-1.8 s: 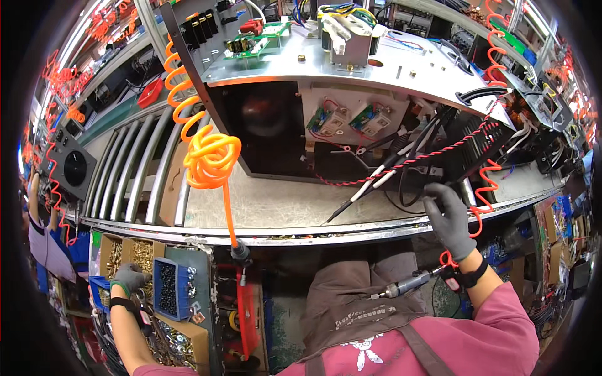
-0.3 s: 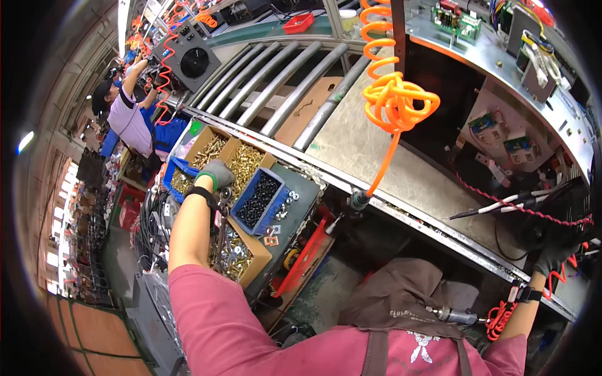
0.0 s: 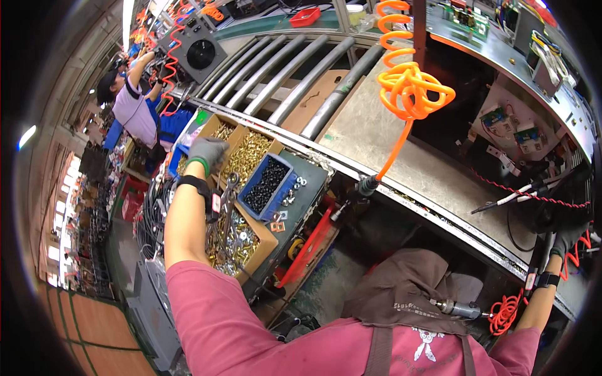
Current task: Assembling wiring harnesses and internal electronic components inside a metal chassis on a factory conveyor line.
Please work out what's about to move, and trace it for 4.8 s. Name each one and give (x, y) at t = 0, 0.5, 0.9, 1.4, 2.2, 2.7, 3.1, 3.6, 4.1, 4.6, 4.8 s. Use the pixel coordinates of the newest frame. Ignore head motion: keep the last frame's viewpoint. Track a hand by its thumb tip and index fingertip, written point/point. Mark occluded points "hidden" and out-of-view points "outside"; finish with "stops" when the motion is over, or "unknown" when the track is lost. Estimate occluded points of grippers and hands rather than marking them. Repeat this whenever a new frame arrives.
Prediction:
slim metal wrench: hidden hidden hidden (452, 180) (453, 194) (454, 199) (456, 188) (457, 186) (473, 207) hidden hidden
left hand: (227, 145)/(226, 145) (181, 171)/(190, 172) (191, 191)/(187, 183) (434, 199)/(439, 185) (468, 181)/(475, 175) (476, 179)/(481, 171) (468, 174)/(482, 168) (480, 175)/(489, 171) (487, 166)/(490, 163) (490, 163)/(494, 162) (498, 178)/(497, 181)
right hand: (573, 211)/(579, 211) (571, 215)/(578, 209) (563, 244)/(572, 239) (502, 213)/(508, 203) (495, 194)/(495, 189) (494, 186)/(492, 184) (494, 182)/(492, 181) (495, 176)/(492, 178) (499, 182)/(492, 186) (496, 221)/(489, 232) (497, 222)/(490, 228)

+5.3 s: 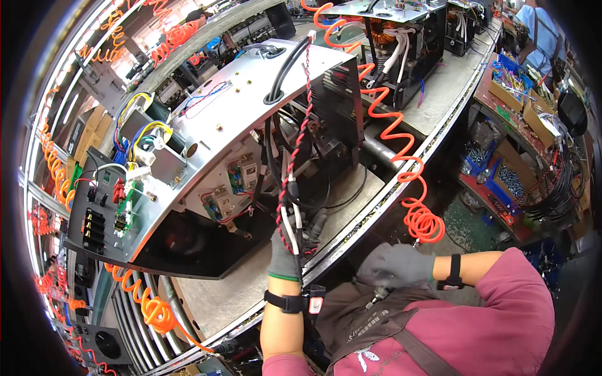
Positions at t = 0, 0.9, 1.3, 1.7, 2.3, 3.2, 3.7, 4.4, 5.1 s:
silver pneumatic screwdriver: (388, 286) (404, 231) (368, 241) (370, 241) (361, 240) (331, 244) (319, 247) (297, 278) (295, 289)
left hand: (292, 213)/(302, 202) (287, 213)/(296, 207) (282, 210)/(296, 216) (281, 209)/(296, 216) (284, 210)/(299, 220) (294, 211)/(292, 221) (293, 214)/(289, 226) (302, 236)/(287, 230) (306, 233)/(300, 220)
right hand: (377, 280)/(377, 271) (403, 253)/(410, 234) (368, 261)/(375, 244) (372, 262)/(374, 242) (362, 260)/(368, 244) (325, 258)/(337, 244) (307, 255)/(310, 242) (295, 259)/(299, 268) (284, 267)/(281, 280)

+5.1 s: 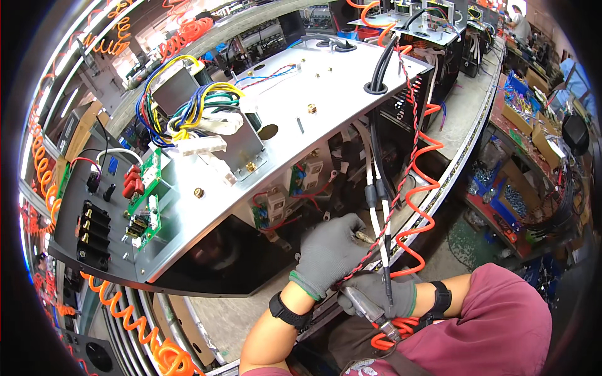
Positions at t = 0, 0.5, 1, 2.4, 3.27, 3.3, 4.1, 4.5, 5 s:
silver pneumatic screwdriver: (362, 303) (360, 302) (362, 303) (349, 285) (400, 274) (402, 273) (378, 272) (377, 272) (369, 270)
slim metal wrench: (361, 236) (362, 235) hidden hidden (306, 266) (304, 266) (317, 264) (307, 268) (308, 265)
left hand: (368, 242)/(358, 230) (371, 243)/(362, 230) (366, 242)/(362, 234) (335, 261)/(337, 260) (312, 267)/(301, 264) (311, 265)/(302, 262) (308, 237)/(309, 237) (307, 237)/(304, 228) (320, 232)/(312, 214)
right hand: (338, 280)/(333, 295) (332, 277)/(332, 293) (327, 275)/(332, 289) (331, 275)/(330, 289) (385, 264)/(389, 276) (387, 267)/(391, 278) (376, 287)/(372, 284) (371, 284)/(373, 287) (352, 256)/(364, 275)

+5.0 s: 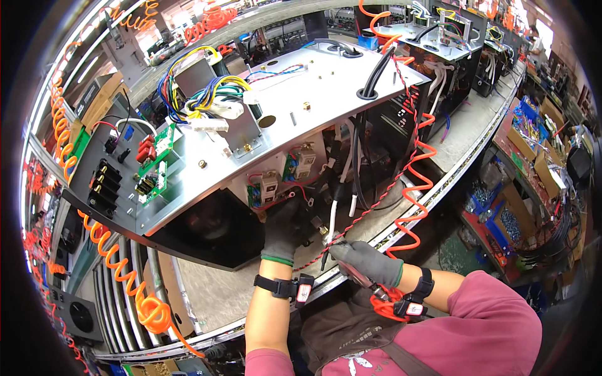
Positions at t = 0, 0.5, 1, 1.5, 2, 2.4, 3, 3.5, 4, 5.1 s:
silver pneumatic screwdriver: (348, 263) (348, 260) (342, 273) (335, 275) (331, 276) (328, 277) (326, 273) (328, 271) stops
left hand: (309, 222)/(304, 204) (309, 216)/(305, 205) (296, 255)/(285, 236) (300, 256)/(290, 238) (303, 256)/(291, 240) (301, 257)/(290, 241) (302, 257)/(290, 240) (298, 258)/(290, 240) (300, 257)/(290, 242) (295, 259)/(282, 242)
right hand: (333, 247)/(343, 268) (335, 245)/(336, 263) (330, 254)/(323, 269) (321, 255)/(321, 274) (315, 255)/(320, 274) (314, 255)/(320, 274) (314, 257)/(318, 273) (315, 259)/(320, 273) stops

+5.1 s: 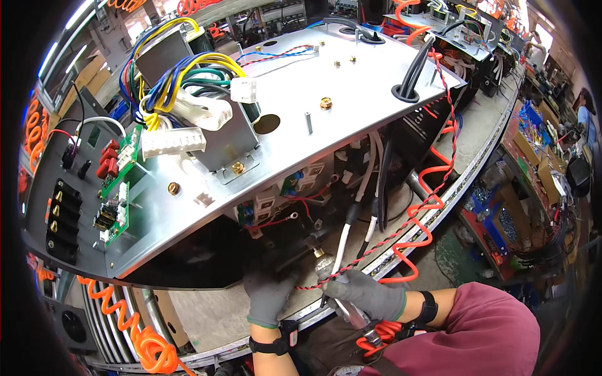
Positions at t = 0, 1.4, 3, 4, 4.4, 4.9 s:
silver pneumatic screwdriver: (343, 298) (376, 296) hidden (395, 293) stops
black pneumatic angle driver with orange hose: hidden (252, 363) (252, 363) (252, 363) outside (326, 350)
left hand: (295, 274)/(280, 254) (290, 313)/(283, 309) (314, 283)/(312, 272) outside outside/(258, 364) (359, 356)/(361, 345)
right hand: (322, 286)/(323, 294) (385, 321)/(376, 297) (350, 279)/(341, 271) (279, 359)/(251, 330) outside outside

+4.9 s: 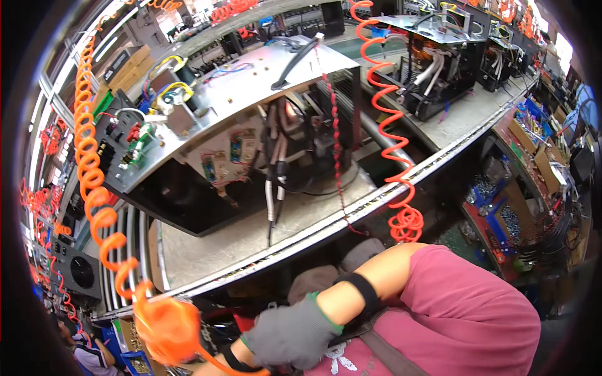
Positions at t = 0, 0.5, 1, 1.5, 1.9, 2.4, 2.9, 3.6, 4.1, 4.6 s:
black pneumatic angle driver with orange hose: (253, 290) (304, 255) (325, 219) (330, 208) (323, 181) (318, 196) (321, 210) (324, 179) (318, 199) (324, 209)
left hand: (283, 308)/(295, 303) (312, 254)/(311, 243) (326, 208)/(326, 202) (330, 197)/(328, 196) (315, 158)/(320, 167) (311, 171)/(322, 183) (321, 190)/(326, 197) (323, 157)/(325, 168) (319, 176)/(320, 181) (334, 203)/(331, 198)
right hand: (289, 364)/(277, 357) (318, 201)/(317, 182) (356, 150)/(357, 128) (352, 149)/(351, 125) (349, 152)/(351, 126) (348, 152)/(351, 126) (347, 152)/(351, 124) (349, 153)/(351, 123) (349, 152)/(350, 124) (336, 151)/(351, 127)

